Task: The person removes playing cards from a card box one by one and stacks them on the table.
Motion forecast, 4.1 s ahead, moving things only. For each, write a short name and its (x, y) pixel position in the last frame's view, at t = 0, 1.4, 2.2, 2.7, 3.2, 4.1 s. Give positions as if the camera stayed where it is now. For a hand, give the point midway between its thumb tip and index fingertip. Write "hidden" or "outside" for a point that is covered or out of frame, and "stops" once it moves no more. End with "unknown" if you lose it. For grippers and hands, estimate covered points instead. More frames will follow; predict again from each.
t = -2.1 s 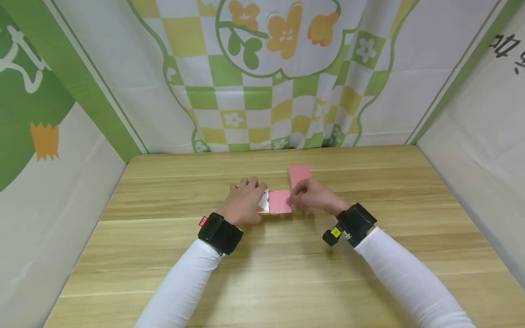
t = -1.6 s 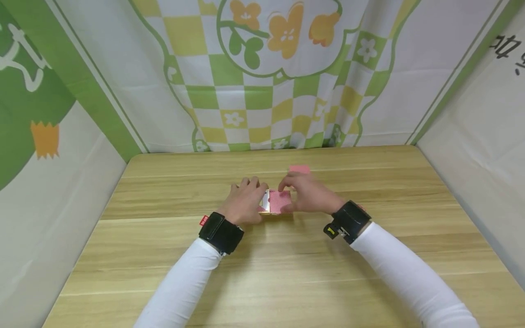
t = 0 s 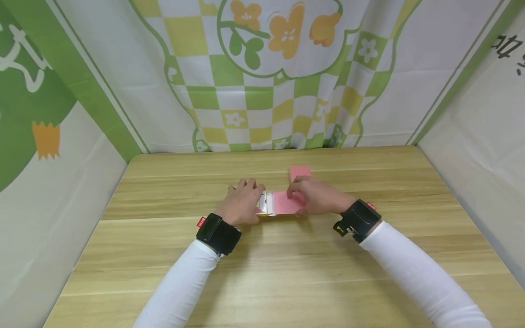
pink-backed playing card: (288, 203) (299, 173) stops
right hand: (284, 205) (291, 176) (289, 177) stops

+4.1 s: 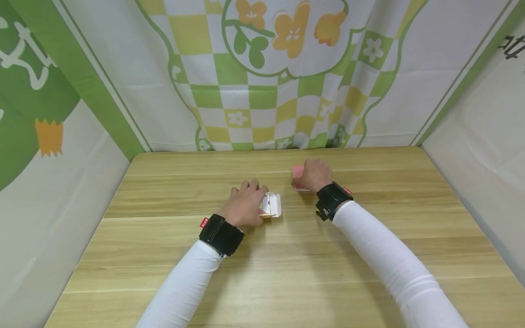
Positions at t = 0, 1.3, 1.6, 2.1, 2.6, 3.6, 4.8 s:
right hand: (292, 180) (292, 178) (292, 181) (271, 195) (267, 202) (279, 204) (272, 207)

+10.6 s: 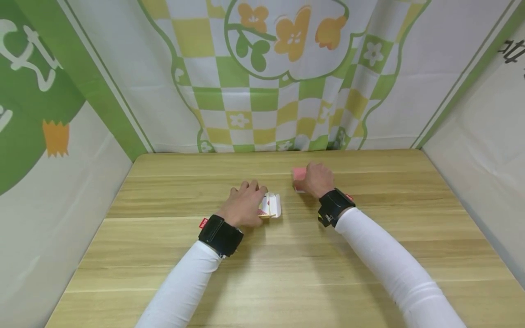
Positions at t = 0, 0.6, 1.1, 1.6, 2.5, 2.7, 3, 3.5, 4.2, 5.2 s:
pink-backed playing card: hidden hidden hidden hidden (279, 201) (279, 202) (282, 203) (282, 203) (282, 204) (304, 179)
right hand: (294, 182) (293, 179) (271, 198) (268, 202) (272, 205) (276, 204) (284, 204) (281, 201) (278, 208) (298, 186)

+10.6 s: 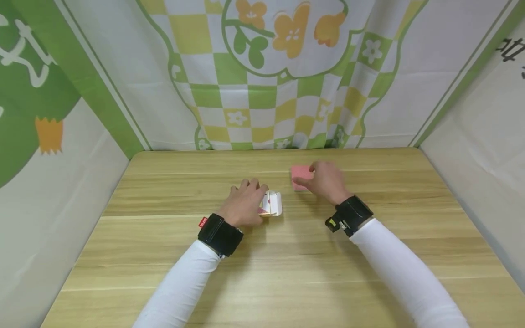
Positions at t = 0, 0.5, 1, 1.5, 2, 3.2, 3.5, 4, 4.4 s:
right hand: (294, 180) (272, 199) (269, 203) (270, 204) (274, 205) (284, 202) (286, 198) (276, 202) (273, 207)

